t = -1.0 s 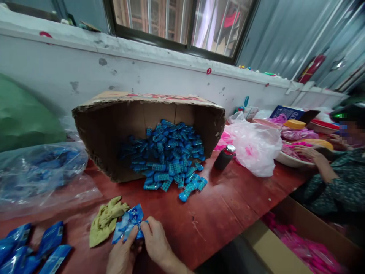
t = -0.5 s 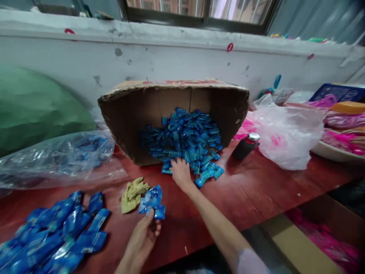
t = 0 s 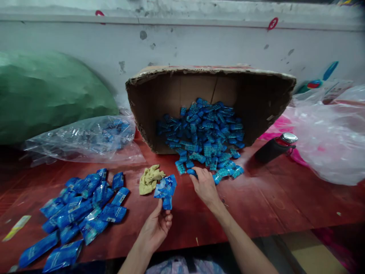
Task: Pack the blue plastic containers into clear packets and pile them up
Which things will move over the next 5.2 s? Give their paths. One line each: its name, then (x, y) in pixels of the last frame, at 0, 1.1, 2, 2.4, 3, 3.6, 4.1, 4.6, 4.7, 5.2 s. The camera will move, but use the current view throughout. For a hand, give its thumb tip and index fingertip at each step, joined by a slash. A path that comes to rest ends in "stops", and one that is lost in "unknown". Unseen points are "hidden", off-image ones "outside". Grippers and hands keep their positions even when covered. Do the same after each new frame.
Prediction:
blue printed plastic packet: (167, 203) (161, 202) (156, 203) (155, 207) (160, 201) (166, 201) (165, 201) (166, 201) (166, 201) hidden
blue plastic container: (192, 172) (174, 196) (173, 198) (163, 207) (167, 202) (169, 202) (167, 205) (167, 205) (168, 204) hidden
blue printed plastic packet: hidden hidden hidden (146, 190) (185, 189) (190, 185) stops
left hand: (164, 201)/(165, 206) (158, 200)/(159, 205) (154, 203)/(155, 206) (156, 202)/(159, 202) (163, 201)/(161, 198) (164, 201)/(165, 198) (167, 201)/(170, 198) (167, 202)/(171, 199) (167, 200)/(171, 200) (88, 199)/(110, 186)
right hand: (191, 176)/(190, 169) (180, 190)/(183, 185) (178, 197)/(182, 185) (167, 213)/(169, 204) (186, 183)/(182, 176) (173, 203)/(170, 193) (171, 211)/(170, 191) (172, 214)/(166, 191) (172, 211)/(166, 193) (183, 192)/(179, 185)

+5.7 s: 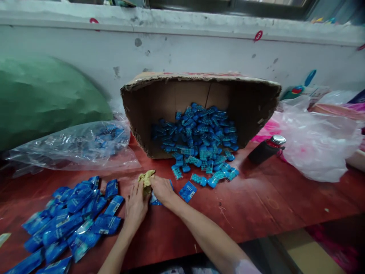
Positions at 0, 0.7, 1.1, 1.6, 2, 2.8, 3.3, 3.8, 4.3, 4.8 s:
blue printed plastic packet: (188, 192) (185, 194) (180, 196) (171, 209) (170, 213) (163, 212) (168, 211) (160, 230) (168, 209) (161, 219)
left hand: (150, 192)/(146, 180) (154, 204)/(151, 194) (170, 200)/(176, 201) (166, 205)/(173, 208) (166, 208)/(166, 204) (162, 204)/(158, 212) (169, 210)/(166, 212) (159, 213)/(159, 210) (154, 194)/(149, 184) (165, 210)/(165, 214)
right hand: (152, 184)/(149, 183) (188, 191)/(185, 188) (181, 193)/(177, 194) (175, 206)/(173, 203) (175, 209)/(173, 205) (183, 198)/(177, 196) (170, 199)/(171, 202) (167, 213)/(169, 215) (174, 200)/(177, 205) (167, 207)/(169, 211)

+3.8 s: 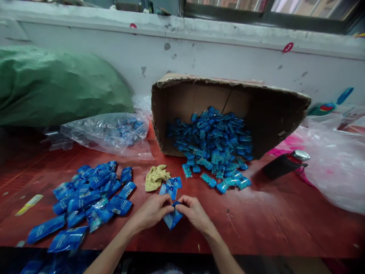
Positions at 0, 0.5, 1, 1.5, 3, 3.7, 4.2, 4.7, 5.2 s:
blue printed plastic packet: (173, 216) (181, 200) (173, 207) (175, 202) stops
blue plastic container: (187, 170) (187, 170) (187, 170) (187, 170) (190, 197) (190, 205) (188, 207) stops
left hand: (169, 203)/(169, 200) (166, 185)/(162, 175) (174, 202)/(173, 206) (177, 196)/(177, 201) (169, 203)/(171, 209) (168, 201)/(169, 206) (168, 202)/(170, 207) (167, 198)/(170, 202) (170, 200)/(172, 204)
right hand: (177, 205)/(178, 208) (185, 195)/(186, 200) (178, 199)/(178, 204) (181, 194)/(182, 203) (197, 194)/(195, 183) (195, 211)/(198, 197) (192, 220)/(198, 205) (194, 217)/(199, 203) (194, 222)/(198, 207)

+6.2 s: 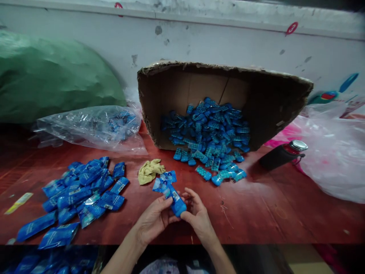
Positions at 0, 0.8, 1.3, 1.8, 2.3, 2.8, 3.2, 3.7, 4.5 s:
blue printed plastic packet: (175, 200) (176, 203) (171, 199) (179, 193) (173, 194) (174, 196) (175, 201) (178, 202) (175, 206)
blue plastic container: (179, 206) (181, 206) (174, 202) (181, 196) (176, 197) (177, 199) (178, 204) (181, 205) (178, 208)
left hand: (173, 198)/(179, 194) (177, 202)/(178, 200) (166, 192)/(172, 198) unknown
right hand: (181, 214)/(185, 191) (185, 211)/(183, 198) (178, 204)/(177, 194) (186, 197)/(187, 191) (179, 198)/(181, 191) (180, 205)/(182, 190) (180, 209)/(178, 193) (184, 208)/(183, 196) (183, 211)/(182, 197)

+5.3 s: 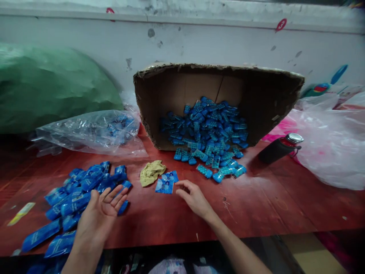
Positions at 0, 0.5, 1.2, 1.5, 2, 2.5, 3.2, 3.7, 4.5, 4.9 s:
blue printed plastic packet: (164, 186) (164, 186) (162, 188) (166, 196) (160, 194) (164, 195) (171, 193) (177, 192) (174, 193) (173, 194)
blue plastic container: (204, 171) (204, 171) (204, 171) (204, 171) (204, 171) (204, 171) (204, 171) (204, 171) (194, 182) (189, 194)
left hand: (105, 189)/(118, 184) (152, 176)/(148, 166) (164, 193)/(162, 190) (168, 190)/(167, 194) (161, 194)/(160, 198) (166, 194)/(164, 198) (172, 191)/(171, 193) (176, 191)/(177, 193) (170, 192)/(171, 196) (169, 191)/(170, 197)
right hand: (177, 191)/(173, 188) (152, 170)/(151, 170) (170, 191)/(166, 189) (172, 190)/(169, 188) (175, 178)/(176, 170) (176, 181)/(174, 185) (175, 189)/(175, 196) (180, 188)/(181, 197) (197, 187)/(193, 179) (192, 199)/(187, 192)

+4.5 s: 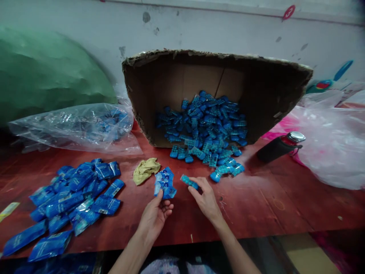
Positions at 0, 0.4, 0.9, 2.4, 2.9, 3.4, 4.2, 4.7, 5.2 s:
blue plastic container: (189, 182) (183, 195) (182, 196) (185, 197) (183, 196) (182, 200) (181, 201) (178, 201) (177, 207)
left hand: (164, 191)/(165, 196) (163, 191)/(164, 197) (159, 191)/(161, 195) (162, 191)/(164, 194) (161, 193)/(164, 196) (162, 192)/(165, 195) (165, 190)/(167, 190) (169, 192)/(171, 193) (173, 198)/(178, 197)
right hand: (192, 187)/(189, 179) (187, 200)/(182, 193) (186, 203)/(182, 195) (189, 205)/(187, 199) (187, 206)/(183, 200) (185, 209)/(181, 203) (184, 210)/(180, 204) (183, 205)/(183, 195) (175, 220)/(175, 189)

